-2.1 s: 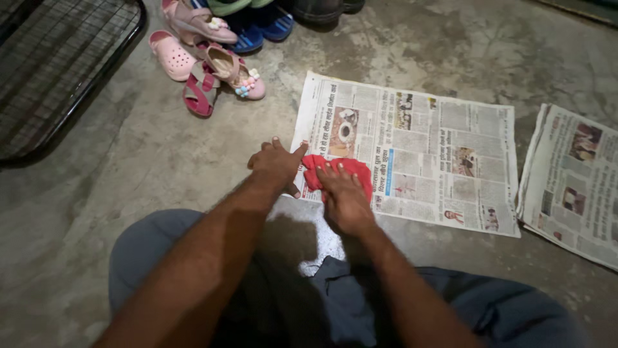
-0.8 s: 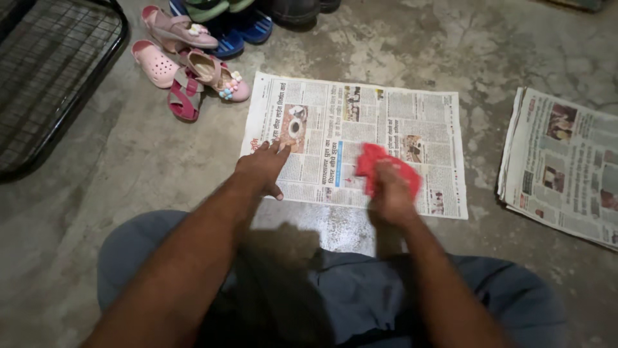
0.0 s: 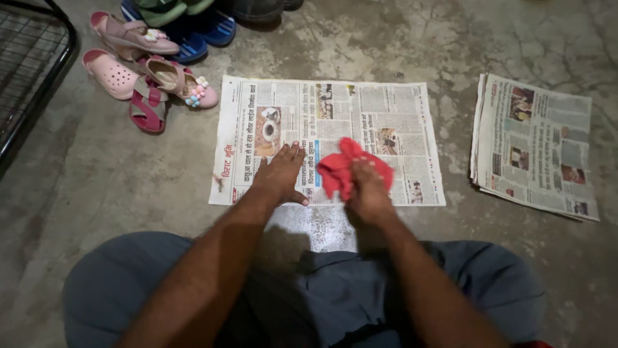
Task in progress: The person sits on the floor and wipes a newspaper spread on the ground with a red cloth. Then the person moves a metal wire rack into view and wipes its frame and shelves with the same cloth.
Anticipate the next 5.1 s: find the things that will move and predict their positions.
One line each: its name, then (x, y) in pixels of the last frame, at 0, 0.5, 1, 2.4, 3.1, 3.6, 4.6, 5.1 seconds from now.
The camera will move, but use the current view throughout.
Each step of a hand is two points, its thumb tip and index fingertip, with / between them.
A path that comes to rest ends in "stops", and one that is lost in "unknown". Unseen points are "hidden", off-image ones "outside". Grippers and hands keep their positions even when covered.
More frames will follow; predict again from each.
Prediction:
red cloth: (353, 169) (425, 146) (330, 169) (369, 146) (319, 139) (327, 115) (320, 128) (382, 105)
left hand: (303, 208)/(302, 148) (301, 210)/(301, 150) (299, 210)/(297, 156) (294, 215)/(283, 150) (304, 182)/(292, 131) (304, 185)/(288, 126) (302, 177)/(298, 132) (311, 178)/(304, 114)
right hand: (354, 190)/(357, 161) (429, 158)/(427, 142) (311, 184)/(313, 157) (353, 153)/(357, 140) (314, 151)/(314, 128) (319, 126)/(319, 100) (312, 141)/(311, 108) (377, 111)/(380, 94)

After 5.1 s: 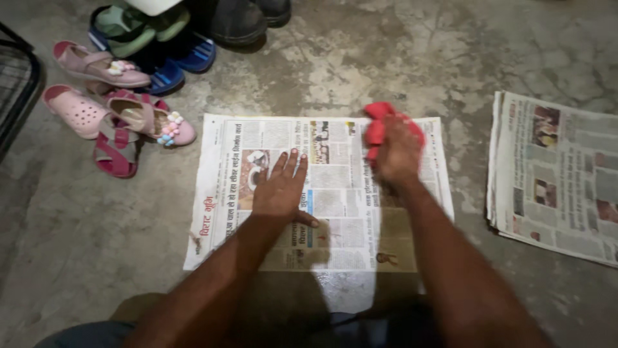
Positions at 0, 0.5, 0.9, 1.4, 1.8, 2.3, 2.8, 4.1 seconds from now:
red cloth: (393, 132) (434, 114) (337, 178) (419, 141) (408, 140) (362, 202) (356, 192) (342, 235)
left hand: (314, 233)/(302, 155) (314, 232)/(301, 157) (306, 226)/(302, 161) (314, 232)/(300, 156) (314, 234)/(304, 159) (291, 263)/(303, 182) (294, 258)/(306, 190) (317, 242)/(322, 193)
right hand: (387, 140)/(389, 119) (442, 123)/(446, 98) (315, 193)/(315, 156) (393, 150)/(410, 119) (407, 144)/(402, 125) (338, 216)/(347, 176) (368, 209)/(366, 183) (377, 237)/(380, 210)

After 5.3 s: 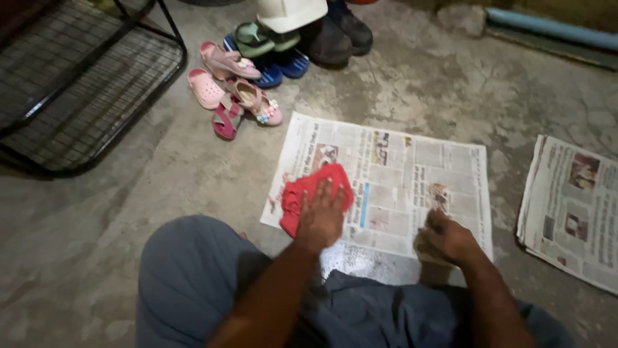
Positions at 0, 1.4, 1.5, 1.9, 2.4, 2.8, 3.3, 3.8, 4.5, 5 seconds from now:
red cloth: (314, 198) (351, 173) (370, 177) (377, 176) (371, 148) (331, 136) (315, 142) (395, 167) (293, 137) (288, 148)
left hand: (342, 214)/(340, 186) (371, 167)/(375, 149) (395, 186)/(394, 158) (391, 203)/(405, 179) (399, 164)/(397, 138) (359, 145)/(352, 120) (320, 118)/(324, 103) (402, 199)/(416, 178) (318, 145)/(312, 124) (278, 149)/(273, 138)
right hand: (423, 233)/(429, 223) (399, 239)/(411, 206) (399, 240)/(411, 207) (397, 242)/(410, 205) (397, 241)/(410, 205) (399, 238)/(410, 206) (397, 241)/(411, 205) (395, 244)/(412, 207) (392, 242)/(411, 205) (394, 237)/(412, 200)

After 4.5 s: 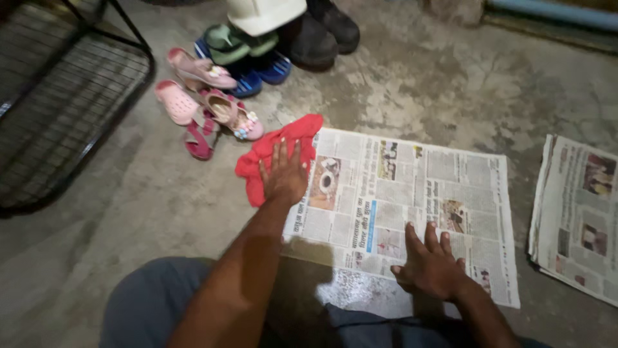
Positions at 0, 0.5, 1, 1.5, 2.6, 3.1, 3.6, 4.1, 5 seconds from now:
red cloth: (276, 158) (266, 186) (345, 235) (296, 209) (340, 253) (190, 241) (181, 263) stops
left hand: (304, 165)/(296, 141) (259, 173)/(254, 161) (343, 200)/(339, 164) (314, 213)/(315, 184) (326, 251)/(351, 222) (233, 232)/(229, 209) (284, 216)/(270, 218) (283, 204)/(271, 211) (283, 207)/(271, 197)
right hand: (391, 271)/(410, 225) (393, 262)/(411, 219) (393, 261)/(414, 219) (394, 262)/(414, 219) (397, 262)/(412, 219) (395, 259)/(411, 218) (396, 260)/(413, 219) stops

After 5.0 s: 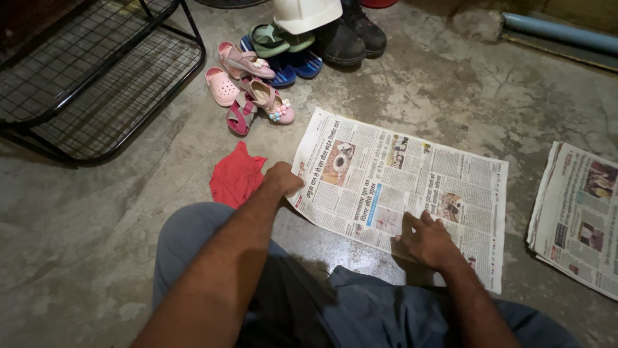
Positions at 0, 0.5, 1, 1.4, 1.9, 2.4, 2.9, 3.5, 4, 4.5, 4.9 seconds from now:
single newspaper sheet: (400, 192) (400, 191) (397, 188) (403, 184) (407, 183) (429, 186) (443, 187) (451, 152) (460, 147) (418, 187) (410, 184)
left hand: (301, 183)/(291, 175) (297, 175)/(291, 168) (288, 180)/(287, 171) (301, 165)/(298, 156) (311, 162)/(309, 147) (409, 196)/(412, 173) (463, 226)/(471, 208) (384, 203)/(373, 181) (335, 170)/(342, 141) (356, 223)/(361, 196) (359, 229)/(360, 198)
right hand: (403, 239)/(412, 217) (399, 238)/(408, 220) (398, 237)/(404, 219) (396, 236)/(403, 220) (397, 237)/(404, 221) (415, 221)/(418, 215) (514, 184)/(474, 186) (484, 107)/(480, 117) (565, 181)/(551, 180) (521, 213)/(533, 214) (505, 205)/(531, 182)

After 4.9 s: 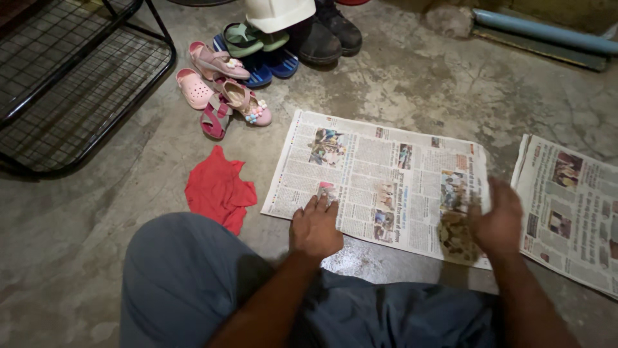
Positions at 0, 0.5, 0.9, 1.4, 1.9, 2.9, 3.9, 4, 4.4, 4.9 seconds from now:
red cloth: (219, 189) (219, 189) (219, 184) (234, 183) (309, 185) (316, 181) (253, 174) (236, 172) (252, 176) (235, 173)
single newspaper sheet: (381, 184) (369, 180) stops
left hand: (331, 232)/(332, 200) (262, 172)/(264, 165) (216, 205)/(204, 194) (249, 184)/(241, 181) (295, 203)/(299, 162) (265, 217)/(278, 164) (279, 177)/(283, 172) (281, 176)/(284, 171) (270, 183)/(283, 170) (273, 176)/(279, 163)
right hand: (471, 202)/(493, 178) (418, 221)/(426, 201) (418, 219)/(426, 201) (415, 218)/(419, 200) (398, 201)/(405, 182) (332, 207)/(339, 181) (288, 208)/(290, 180) (289, 201)/(285, 180) (314, 178)/(314, 166) (270, 202)/(277, 177)

